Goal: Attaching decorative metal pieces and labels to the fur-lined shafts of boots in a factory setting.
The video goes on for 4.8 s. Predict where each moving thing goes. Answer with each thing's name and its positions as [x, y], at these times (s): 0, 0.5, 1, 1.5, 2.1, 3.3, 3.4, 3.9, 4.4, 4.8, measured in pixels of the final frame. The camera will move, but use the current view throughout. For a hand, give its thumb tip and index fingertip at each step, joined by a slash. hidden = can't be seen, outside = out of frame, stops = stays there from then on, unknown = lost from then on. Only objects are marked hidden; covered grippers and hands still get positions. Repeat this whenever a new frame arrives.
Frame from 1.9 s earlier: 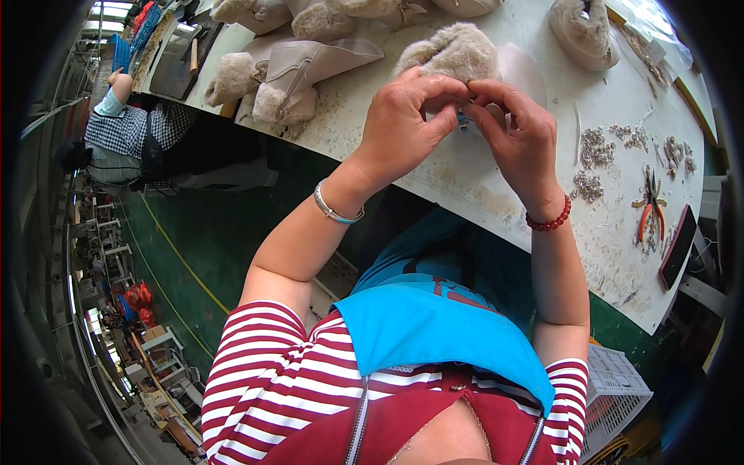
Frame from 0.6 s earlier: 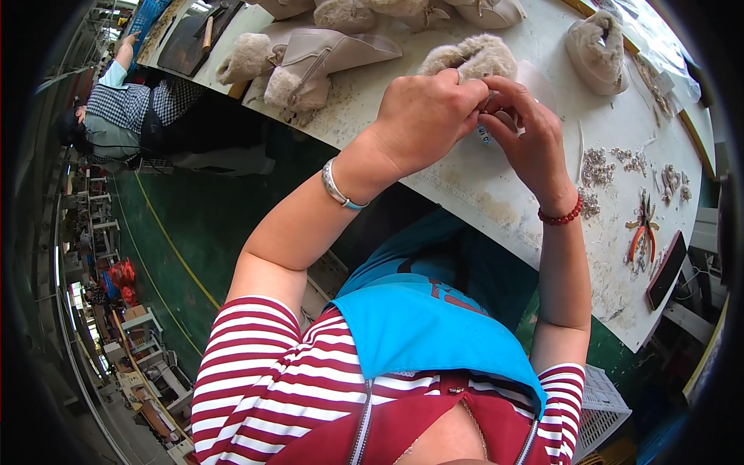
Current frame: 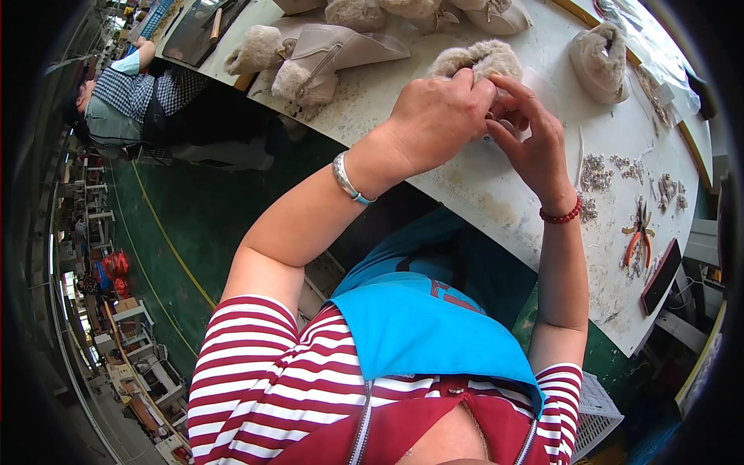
fur-lined beige boot upper: [494, 72] [500, 78] [503, 85] [513, 86] [518, 85] [517, 89] [522, 90] [523, 92] [518, 89] [527, 97]
heart-shaped tag with metal charm: hidden [499, 121] [502, 123] [507, 123] [512, 132] [508, 127] [513, 128] [512, 130] [510, 124] [505, 121]
left hand: [478, 117]/[474, 101] [484, 124]/[481, 109] [497, 119]/[485, 123] [501, 119]/[503, 118] [498, 123]/[499, 116] [495, 119]/[489, 113] [497, 120]/[490, 112] [505, 118]/[501, 116] [508, 112]/[507, 110] [494, 104]/[499, 108]
right hand: [488, 123]/[490, 79] [491, 125]/[500, 96] [498, 134]/[505, 118] [513, 129]/[516, 119] [518, 126]/[518, 111] [520, 140]/[522, 128] [523, 136]/[525, 123] [522, 137]/[526, 126] [523, 134]/[525, 128] [519, 137]/[520, 131]

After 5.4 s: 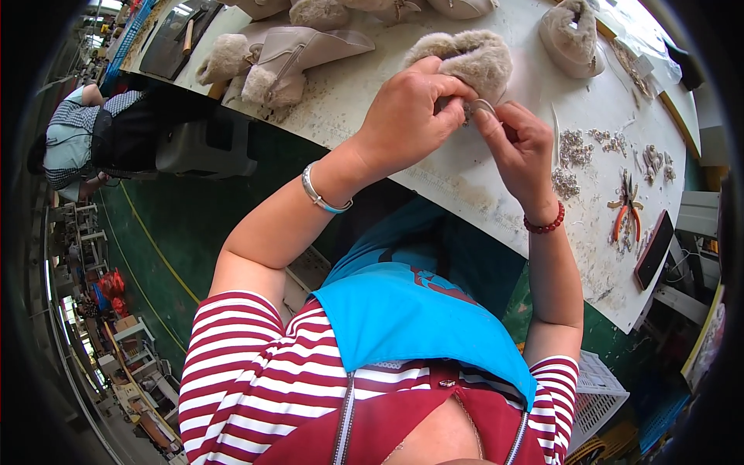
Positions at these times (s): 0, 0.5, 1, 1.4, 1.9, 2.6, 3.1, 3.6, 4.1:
fur-lined beige boot upper: [479, 72] [483, 82] outside outside outside stops
fur-lined beige boot upper: [572, 40] [572, 40] [572, 40] [572, 40] [584, 44] [583, 47] [510, 48] [519, 46] [519, 46]
heart-shaped tag with metal charm: [481, 109] [483, 125] outside hidden hidden hidden hidden hidden hidden
heart-shaped tag with metal charm: hidden hidden hidden hidden hidden hidden hidden [645, 155] [560, 146]
left hand: [457, 98]/[462, 96] [436, 100]/[449, 95] outside outside [559, 47]/[550, 23] [574, 51]/[561, 37] [448, 55]/[458, 48] [544, 112]/[566, 96] [553, 141]/[552, 142]
right hand: [477, 115]/[480, 119] [488, 130]/[474, 142] [650, 149]/[648, 144] [662, 168]/[662, 162] [661, 152]/[660, 150] [664, 191]/[662, 180] [666, 171]/[669, 166] [651, 162]/[644, 162] [586, 152]/[571, 131]

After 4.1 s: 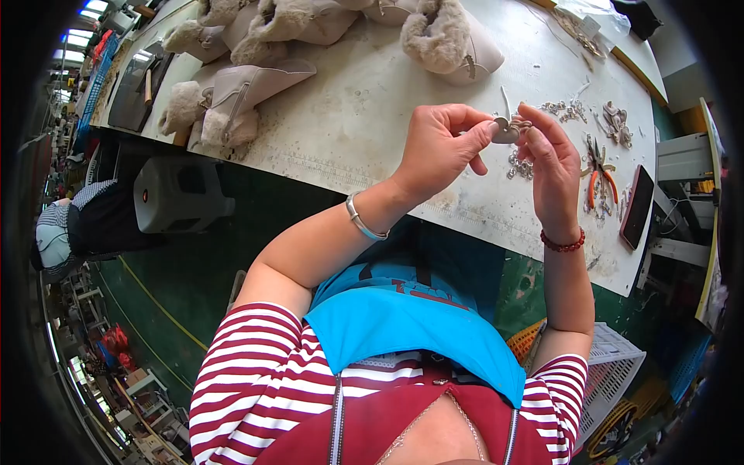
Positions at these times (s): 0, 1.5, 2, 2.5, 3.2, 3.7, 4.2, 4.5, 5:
fur-lined beige boot upper: [451, 44] [459, 36] [452, 59] [453, 71] [446, 68] [445, 67] [442, 60] stops
heart-shaped tag with metal charm: [507, 129] [470, 66] [462, 79] [457, 101] [447, 104] stops
left hand: [497, 125]/[498, 127] [449, 57]/[437, 17] [428, 71]/[419, 34] [425, 86]/[415, 44] [421, 92]/[412, 50] [418, 91]/[409, 48] [420, 87]/[421, 48] [419, 90]/[436, 82] [416, 90]/[433, 81]
right hand: [536, 128]/[517, 111] [472, 68]/[471, 62] [467, 86]/[465, 78] [466, 101]/[463, 99] [452, 100]/[451, 94] [455, 98]/[456, 92] [449, 96]/[448, 91] [449, 95]/[446, 88] [448, 91]/[444, 84]

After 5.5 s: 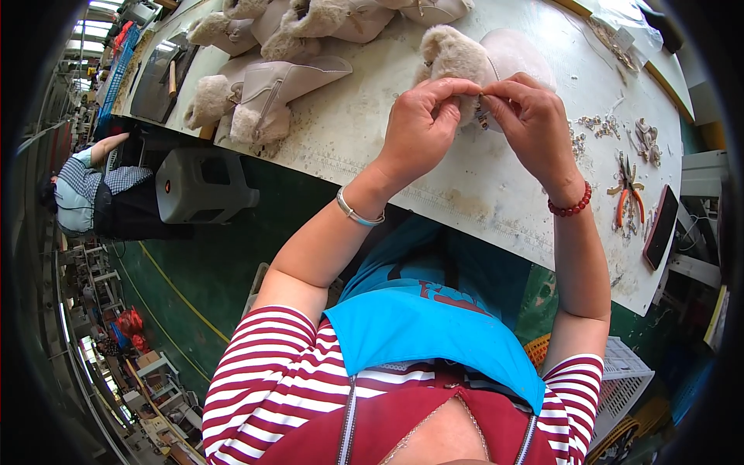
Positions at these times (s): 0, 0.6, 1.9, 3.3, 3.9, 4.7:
fur-lined beige boot upper: [482, 64] [488, 65] [489, 62] [490, 65] [500, 68] [501, 64]
heart-shaped tag with metal charm: [482, 110] [482, 114] [484, 108] [488, 107] [503, 106] [508, 107]
left hand: [454, 99]/[476, 90] [477, 110]/[476, 97] [476, 102]/[475, 94] [474, 110]/[472, 103] [488, 105]/[487, 100] [500, 98]/[499, 96]
right hand: [487, 100]/[483, 94] [487, 105]/[483, 99] [488, 102]/[490, 96] [490, 112]/[489, 96] [504, 113]/[501, 102] [509, 112]/[512, 105]

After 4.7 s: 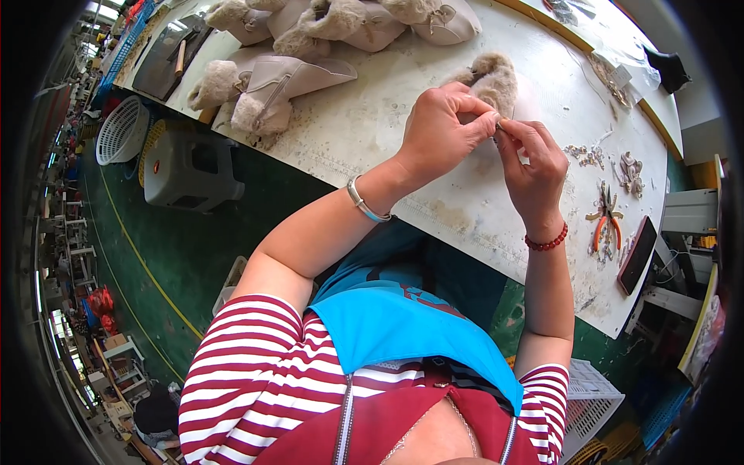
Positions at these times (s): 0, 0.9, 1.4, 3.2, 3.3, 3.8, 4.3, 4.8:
left hand: [492, 119]/[491, 117] [491, 129]/[496, 121] [491, 127]/[497, 117] [492, 108]/[494, 111] [490, 107]/[494, 109] [485, 128]/[490, 122] [484, 142]/[496, 132] [488, 139]/[492, 129]
right hand: [500, 133]/[503, 126] [502, 134]/[508, 127] [514, 122]/[506, 113] [504, 136]/[505, 130] [503, 133]/[504, 130] [505, 133]/[502, 129] [518, 131]/[504, 140] [509, 144]/[514, 125]

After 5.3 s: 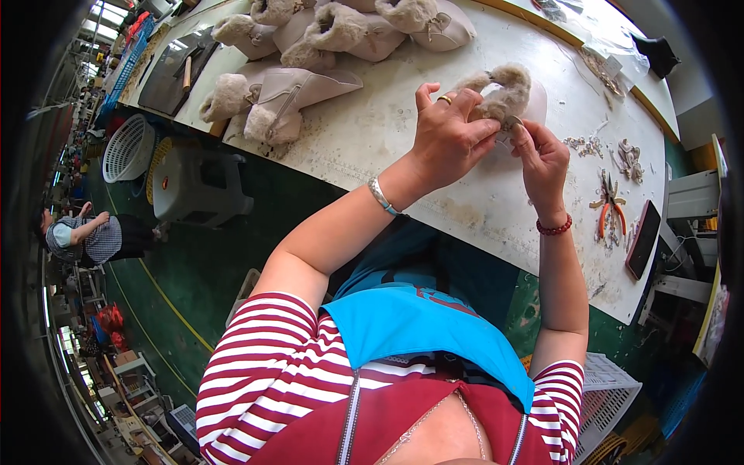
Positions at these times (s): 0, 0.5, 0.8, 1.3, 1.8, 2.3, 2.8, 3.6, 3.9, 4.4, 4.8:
fur-lined beige boot upper: [511, 99] [512, 98] [504, 97] [496, 103] [472, 117] [410, 141] [357, 134] [382, 154] [379, 160] [379, 151] [391, 143]
fur-lined beige boot upper: [430, 23] [430, 23] [430, 23] [430, 23] [430, 23] [430, 23] [447, 30] [470, 100] [496, 109] [467, 104] [431, 99]
heart-shaped tag with metal charm: [511, 126] [515, 125] [517, 123] [499, 137] [479, 129] hidden hidden hidden hidden [350, 130] hidden
left hand: [488, 139]/[494, 130] [492, 141]/[498, 130] [480, 123]/[484, 116] [465, 112]/[476, 110] [419, 110]/[428, 102] [365, 145]/[362, 121] [313, 150]/[305, 130] [326, 153]/[320, 130] [321, 165]/[318, 136] [336, 175]/[328, 140] [355, 177]/[355, 129]
right hand: [515, 127]/[509, 122] [519, 122]/[507, 125] [521, 127]/[518, 123] [513, 155]/[504, 139] [534, 164]/[538, 148] [458, 46]/[447, 34] [459, 10]/[481, 34] [484, 74]/[473, 73] [482, 98]/[488, 105] [451, 66]/[455, 84] [403, 81]/[402, 108]

